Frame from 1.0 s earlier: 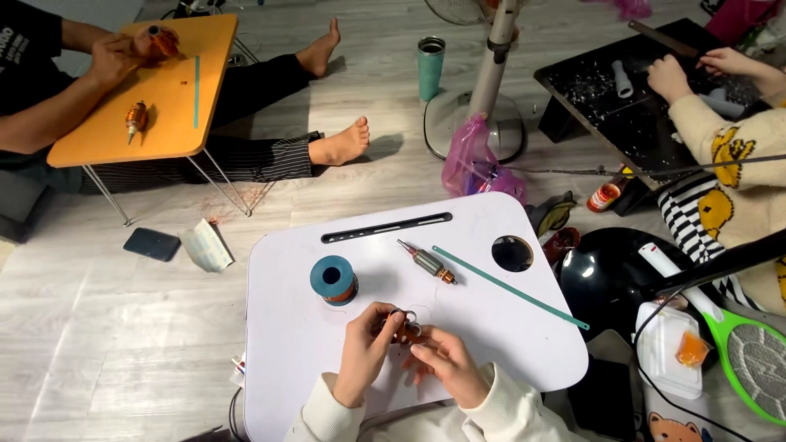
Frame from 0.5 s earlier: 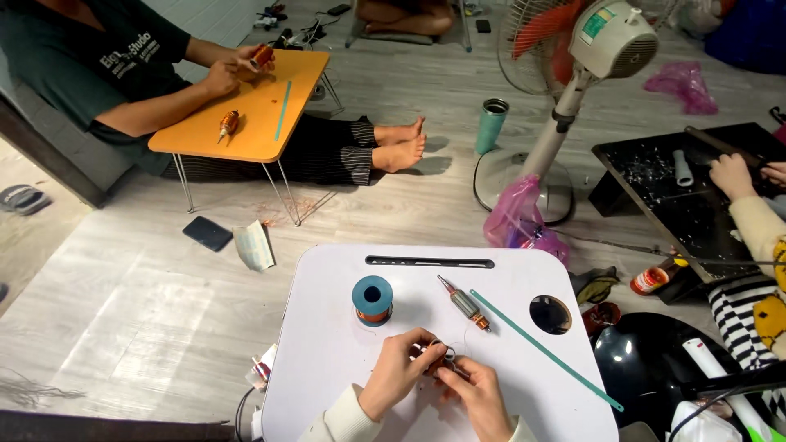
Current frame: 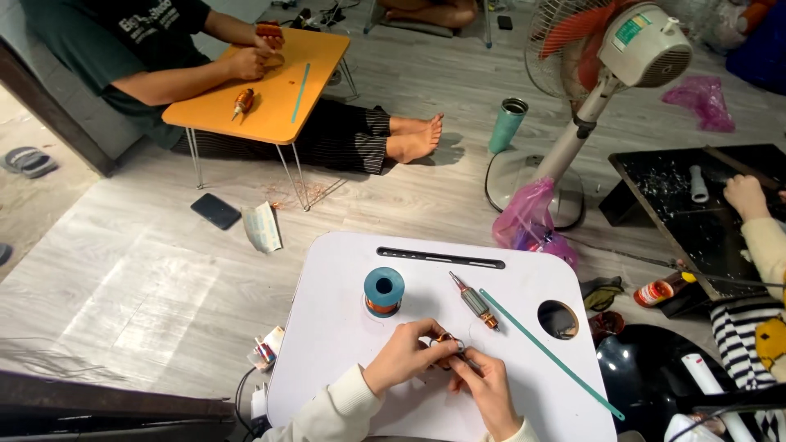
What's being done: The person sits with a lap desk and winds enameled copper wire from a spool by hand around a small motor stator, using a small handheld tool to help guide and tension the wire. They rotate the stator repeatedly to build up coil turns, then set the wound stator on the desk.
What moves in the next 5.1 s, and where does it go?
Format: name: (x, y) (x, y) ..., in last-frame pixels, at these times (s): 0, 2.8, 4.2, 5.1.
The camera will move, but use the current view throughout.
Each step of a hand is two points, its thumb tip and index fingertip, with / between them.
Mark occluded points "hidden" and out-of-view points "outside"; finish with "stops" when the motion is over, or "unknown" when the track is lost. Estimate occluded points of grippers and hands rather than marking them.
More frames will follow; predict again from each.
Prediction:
small stator wound with copper wire: (448, 350) (440, 350) (443, 351) (432, 333)
left hand: (454, 347)/(447, 348) (442, 343)/(436, 341) (452, 342)/(445, 344) (434, 318)/(434, 322)
right hand: (453, 362)/(444, 361) outside (497, 263)/(486, 241) (471, 325)/(456, 316)

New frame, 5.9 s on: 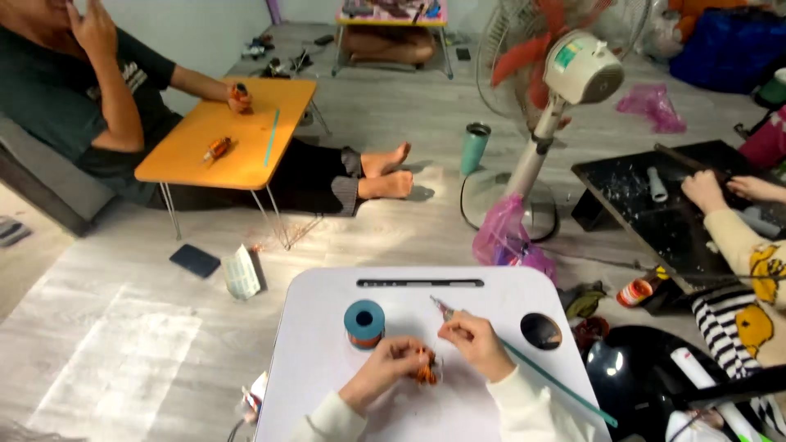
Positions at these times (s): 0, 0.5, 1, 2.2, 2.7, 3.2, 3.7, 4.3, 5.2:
small stator wound with copper wire: (426, 367) (429, 338) (442, 341) (426, 304) (425, 343) (432, 325) (421, 312) (422, 346) (435, 336)
motor armature with metal shaft: (447, 313) (447, 313) (447, 313) (447, 313) (447, 313) (436, 351) (427, 357) (417, 379) (457, 374)
left hand: (426, 358)/(432, 356) (428, 334)/(430, 326) (446, 346)/(444, 330) (435, 306)/(428, 295) (432, 342)/(435, 340) (431, 325)/(428, 317) (427, 316)/(421, 305) (432, 343)/(432, 335) (432, 335)/(437, 328)
right hand: (442, 336)/(443, 336) (444, 350)/(431, 335) (465, 297)/(458, 307) (440, 329)/(436, 340) (448, 335)/(446, 336) (447, 342)/(435, 336) (435, 349)/(430, 350) (435, 354)/(438, 355) (450, 324)/(448, 327)

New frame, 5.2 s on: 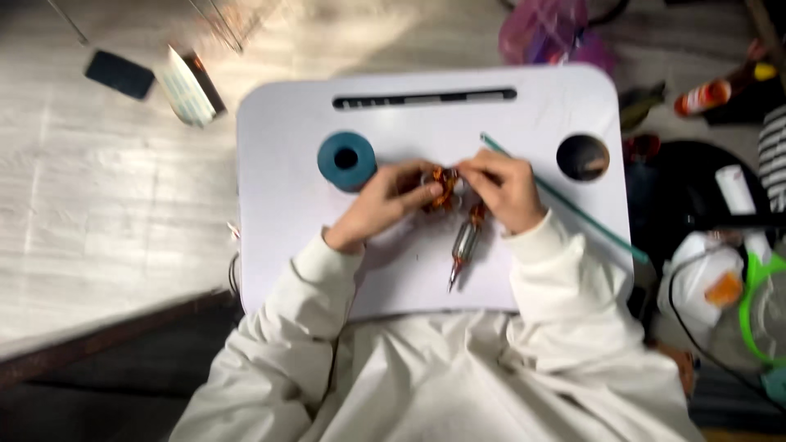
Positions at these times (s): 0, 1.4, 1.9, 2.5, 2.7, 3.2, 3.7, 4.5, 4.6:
small stator wound with copper wire: (442, 189) (445, 168) (445, 168) (447, 190) (439, 189) (443, 203) (435, 197) (432, 191) (437, 188)
left hand: (438, 189)/(445, 178) (451, 181)/(443, 160) (444, 170)/(440, 154) (441, 171)/(446, 172) (438, 175)/(441, 176) (439, 191)/(443, 184) (434, 187)/(438, 181) (423, 178)/(432, 174) (425, 178)/(431, 172)
right hand: (462, 169)/(458, 173) (444, 193)/(447, 198) (453, 204)/(448, 219) (455, 206)/(452, 205) (456, 192)/(453, 202) (460, 204)/(453, 207) (451, 194)/(444, 201) (456, 186)/(444, 190) (463, 182)/(452, 178)

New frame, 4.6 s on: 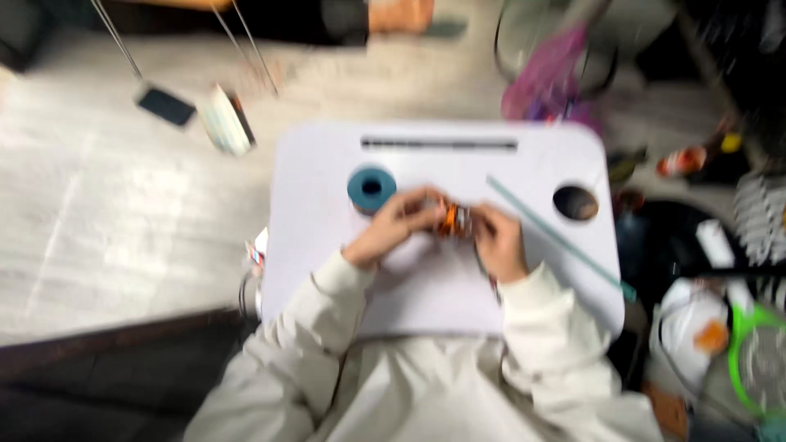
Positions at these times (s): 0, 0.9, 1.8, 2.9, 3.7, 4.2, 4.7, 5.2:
small stator wound with copper wire: (452, 220) (447, 181) (458, 235) (461, 254) (459, 238) (457, 224) (459, 223) (459, 235)
motor armature with metal shaft: (482, 261) (478, 230) (499, 210) (502, 230) (482, 262) (468, 259) (475, 267) (512, 245)
left hand: (443, 209)/(449, 204) (448, 187)/(442, 174) (464, 233)/(472, 222) (459, 258)/(470, 239) (457, 247)/(458, 223) (459, 232)/(456, 212) (462, 230)/(454, 212) (468, 239)/(470, 220)
right hand: (475, 216)/(465, 212) (462, 238)/(458, 221) (480, 211)/(494, 174) (488, 236)/(487, 218) (479, 244)/(467, 252) (452, 278)/(460, 259) (460, 270)/(469, 250) (489, 248)/(504, 225)

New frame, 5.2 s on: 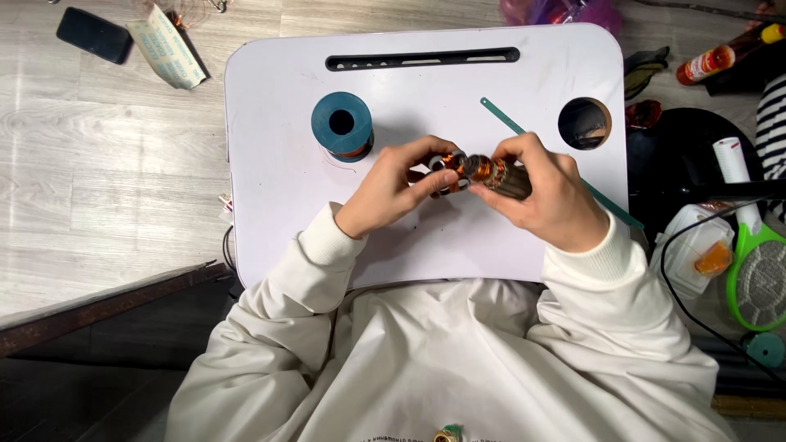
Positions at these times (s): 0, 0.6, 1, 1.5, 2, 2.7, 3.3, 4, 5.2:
small stator wound with copper wire: (447, 172) (449, 183) (444, 191) (440, 205) (425, 231) (387, 270) (379, 242) (421, 131) (436, 115)
motor armature with metal shaft: (508, 179) (527, 140) (531, 133) (539, 123) (539, 115) (545, 121) (507, 126) (515, 144) (515, 144)
left hand: (457, 176)/(459, 153) (449, 179)/(461, 162) (454, 204)/(459, 176) (447, 219)/(458, 195) (434, 253)/(450, 232) (394, 292)/(407, 273) (389, 260)/(401, 240) (426, 122)/(426, 108) (432, 125)/(426, 96)
right hand: (482, 184)/(498, 155) (499, 151)/(503, 129) (506, 145)/(505, 130) (523, 130)/(522, 108) (528, 119)/(525, 105) (530, 122)/(521, 92) (494, 134)/(505, 105) (444, 126)/(438, 137) (447, 131)/(445, 150)

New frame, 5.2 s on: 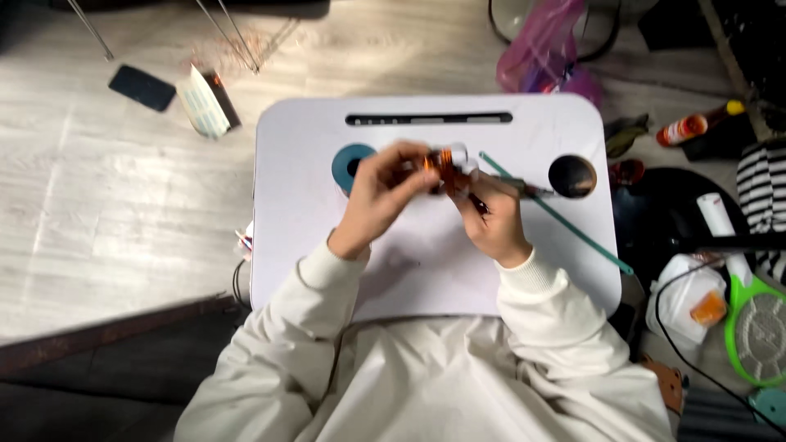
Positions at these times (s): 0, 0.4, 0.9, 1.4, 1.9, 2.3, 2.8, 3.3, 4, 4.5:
small stator wound with copper wire: (446, 169) (439, 188) (449, 152) (446, 204) (435, 155) (446, 168) (407, 135) (439, 188) (423, 170) (438, 187)
motor armature with metal shaft: (512, 188) (512, 188) (512, 188) (512, 188) (512, 188) (512, 188) (512, 188) (512, 188) (512, 188) (410, 240)
left hand: (442, 178)/(438, 154) (440, 191)/(441, 170) (439, 157)/(439, 134) (436, 201)/(445, 187) (437, 156)/(436, 137) (432, 167)/(438, 148) (407, 139)/(404, 115) (430, 186)/(439, 166) (425, 169)/(429, 154) (428, 181)/(437, 171)
right hand: (455, 183)/(452, 198) (475, 178)/(472, 187) (444, 191)/(442, 202) (477, 148)/(470, 157) (457, 180)/(449, 189) (459, 138)/(451, 155) (436, 170)/(432, 181) (460, 157)/(454, 172) (444, 170)/(442, 179) (459, 158)/(448, 166)

